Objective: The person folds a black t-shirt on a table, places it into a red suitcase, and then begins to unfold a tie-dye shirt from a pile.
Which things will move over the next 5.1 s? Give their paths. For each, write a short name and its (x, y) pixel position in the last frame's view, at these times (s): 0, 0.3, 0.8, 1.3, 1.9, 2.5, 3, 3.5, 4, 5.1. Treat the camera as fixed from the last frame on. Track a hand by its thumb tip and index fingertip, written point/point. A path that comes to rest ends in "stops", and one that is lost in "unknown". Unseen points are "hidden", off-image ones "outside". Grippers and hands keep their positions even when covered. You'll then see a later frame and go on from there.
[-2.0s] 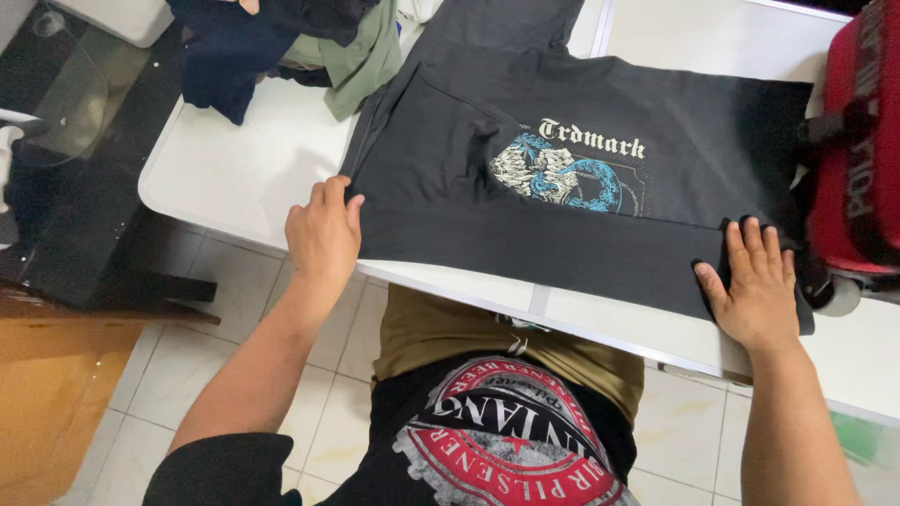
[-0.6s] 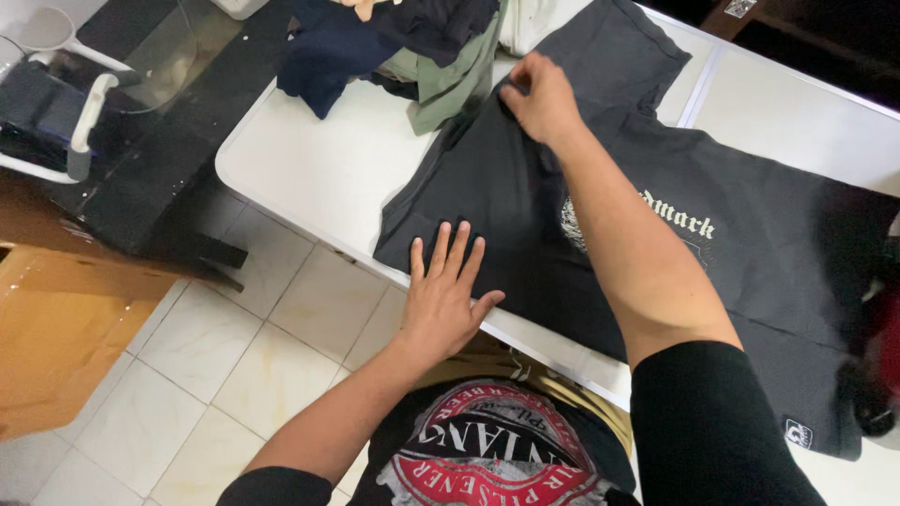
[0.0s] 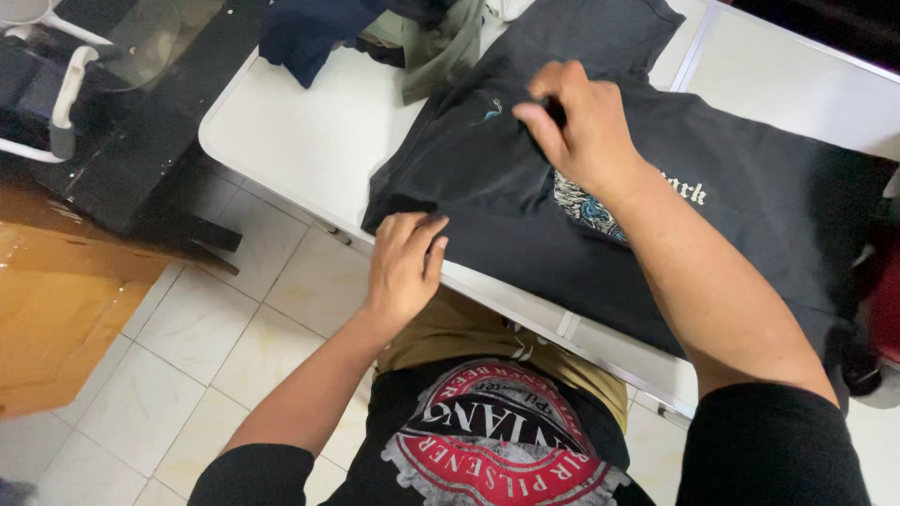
black printed t-shirt: (598, 204) (594, 211) (604, 214) (608, 214) (602, 212) (603, 215) (606, 203) (597, 206) (600, 202) (624, 205)
left hand: (444, 242)/(442, 220) (402, 230)/(396, 210) (397, 230)/(399, 219) (402, 224)/(392, 214) (392, 223)/(388, 214) (385, 226)/(391, 219) (501, 253)/(482, 202) (516, 265)/(491, 203) (515, 266)/(487, 206) (466, 246)/(439, 190)
right hand: (516, 113)/(544, 89) (549, 258)/(549, 217) (563, 322)/(550, 311) (573, 141)/(571, 124) (597, 245)/(589, 227) (576, 319)/(560, 294) (562, 172)/(576, 156) (570, 145)/(578, 159) (586, 234)/(600, 225) (668, 227)/(701, 185)

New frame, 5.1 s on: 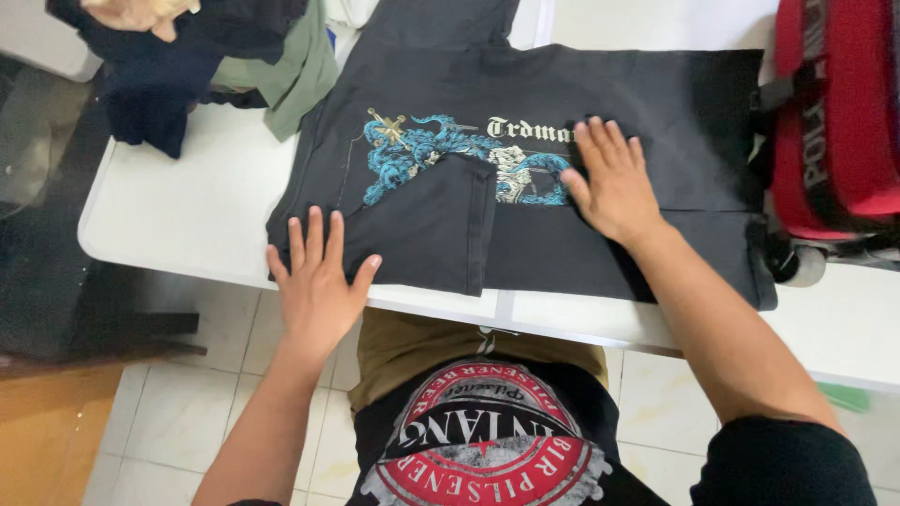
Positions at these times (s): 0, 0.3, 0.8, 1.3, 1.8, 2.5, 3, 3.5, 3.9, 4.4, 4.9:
black printed t-shirt: (513, 169) (509, 169) (503, 176) (492, 176) (496, 176) (493, 178) (493, 180) (495, 177) (494, 175) (490, 167) (497, 174)
left hand: (375, 259)/(331, 213) (398, 227)/(363, 185) (385, 236)/(350, 192) (384, 233)/(351, 189) (360, 154)/(335, 118) (393, 152)/(376, 116) (393, 156)/(376, 119) (393, 154)/(375, 117) (393, 154)/(375, 117) (392, 149)/(373, 111) (373, 132)/(371, 100)
right hand: (564, 175)/(582, 124) (588, 168)/(609, 126) (683, 164)/(713, 129) (650, 128)/(676, 94) (655, 132)/(681, 97) (689, 89)/(732, 53) (691, 86)/(710, 62) (714, 80)/(718, 64) (620, 113)/(655, 66) (616, 173)/(645, 123) (630, 184)/(651, 142)

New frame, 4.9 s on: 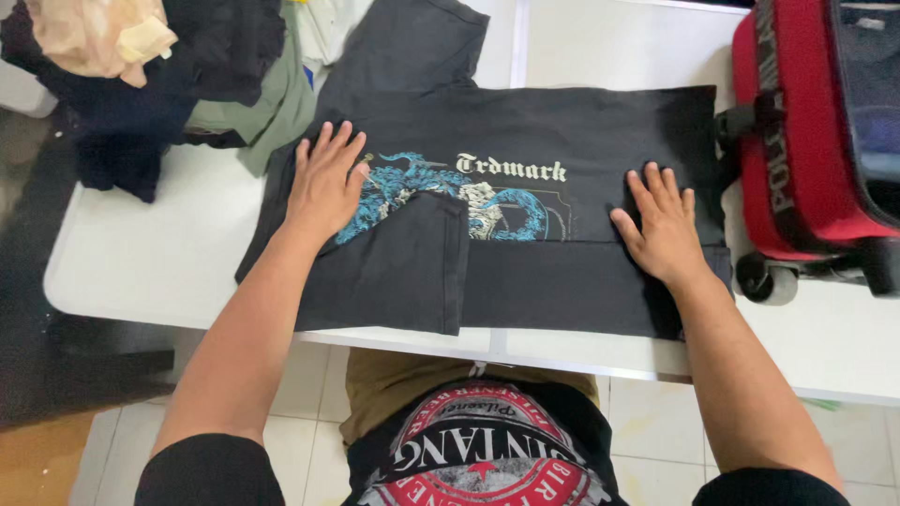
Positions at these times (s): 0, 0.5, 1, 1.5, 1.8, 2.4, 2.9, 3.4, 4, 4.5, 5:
black printed t-shirt: (485, 208) (492, 209) (497, 208) (494, 205) (492, 207) (486, 212) (478, 218) (483, 217) (493, 220) (493, 243) (487, 245)
left hand: (360, 168)/(357, 136) (322, 121)/(314, 71) (289, 151)/(303, 124) (344, 138)/(335, 114) (391, 141)/(375, 109) (401, 140)/(394, 124) (356, 66)/(337, 41) (355, 51)/(341, 36) (276, 83)/(275, 67) (289, 223)/(274, 225) (290, 231)/(289, 213)
right hand: (616, 217)/(635, 175) (617, 214)/(639, 172) (618, 214)/(643, 172) (617, 215)/(642, 173) (616, 217)/(639, 173) (608, 172)/(626, 141) (668, 109)/(668, 90) (654, 124)/(666, 104) (758, 161)/(756, 155) (742, 260)/(741, 259) (730, 290)/(726, 291)

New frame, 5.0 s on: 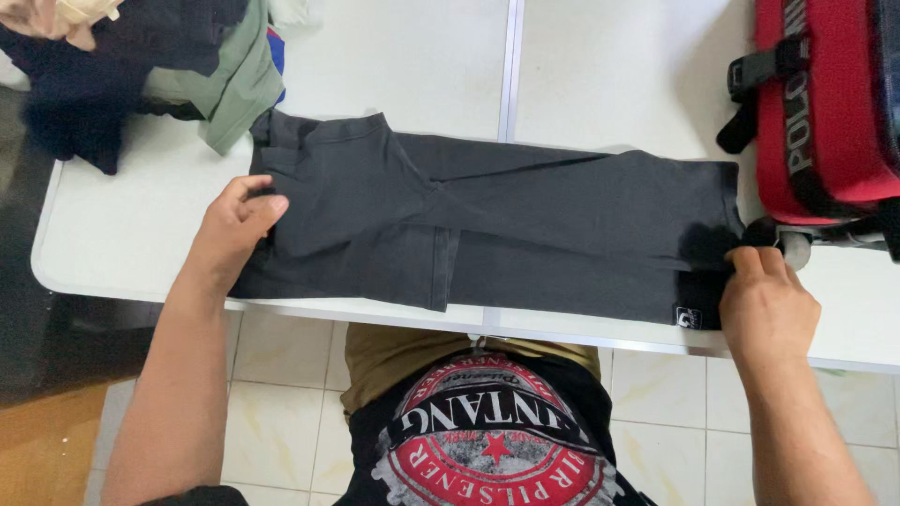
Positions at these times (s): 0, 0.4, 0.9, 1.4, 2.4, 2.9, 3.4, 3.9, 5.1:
left hand: (282, 212)/(280, 194) (297, 238)/(281, 240) (305, 119)/(283, 137) (268, 116)/(251, 113) (249, 122)/(229, 119) (307, 128)/(314, 119) (363, 163)/(355, 118) (385, 157)/(388, 121) (445, 220)/(443, 204)
right hand: (740, 270)/(736, 271) (745, 277)/(740, 278) (740, 277)/(737, 273) (739, 281)/(737, 275) (734, 158)/(740, 151) (658, 188)/(675, 182) (650, 201)/(675, 153) (673, 189)/(685, 159) (666, 201)/(674, 180)

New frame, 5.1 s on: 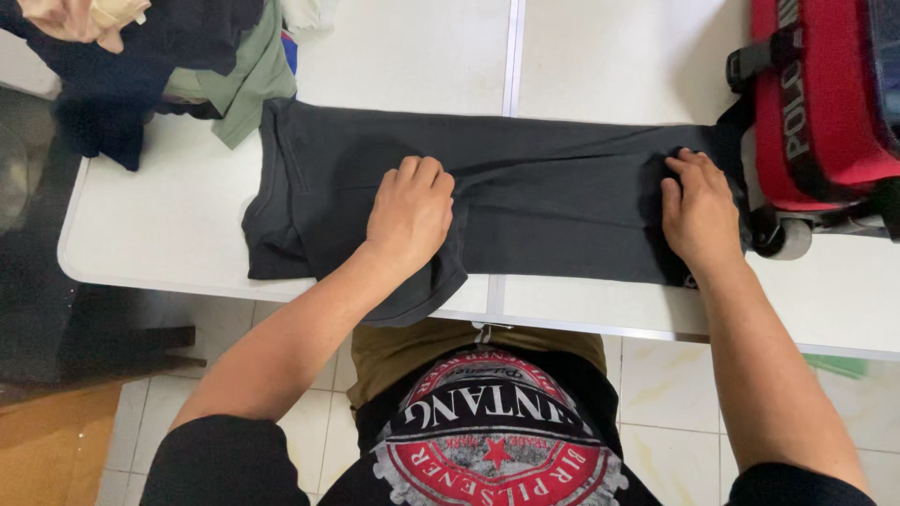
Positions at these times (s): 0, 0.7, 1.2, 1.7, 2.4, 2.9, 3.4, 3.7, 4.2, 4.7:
left hand: (448, 203)/(445, 187) (438, 203)/(418, 196) (444, 173)/(443, 122) (396, 143)/(390, 103) (306, 138)/(323, 112) (306, 137)/(324, 111) (318, 146)/(312, 140) (280, 169)/(281, 164) (281, 220)/(315, 197) (284, 241)/(294, 204)
right hand: (665, 182)/(673, 161) (659, 194)/(683, 148) (663, 227)/(658, 190) (655, 172)/(688, 135) (388, 324)/(357, 296) (405, 186)/(405, 191) (459, 138)/(444, 146) (348, 324)/(341, 312) (440, 331)/(414, 300) (440, 324)/(423, 301)

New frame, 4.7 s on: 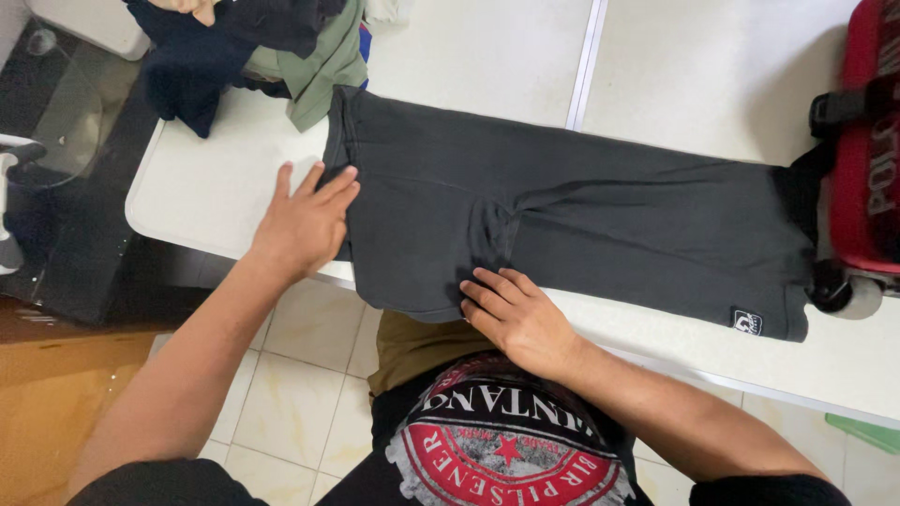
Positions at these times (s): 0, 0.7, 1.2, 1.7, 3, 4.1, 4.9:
left hand: (335, 222)/(350, 187) (345, 295)/(368, 278) (360, 274)/(369, 272) (376, 128)/(379, 152) (394, 136)/(380, 106) (375, 171)/(350, 141) (365, 173)/(357, 147)
right hand: (482, 326)/(467, 300) (477, 326)/(465, 299) (461, 324)/(465, 303) (516, 187)/(508, 174) (524, 137)/(548, 101) (531, 177)/(550, 175) (519, 219)/(527, 218)

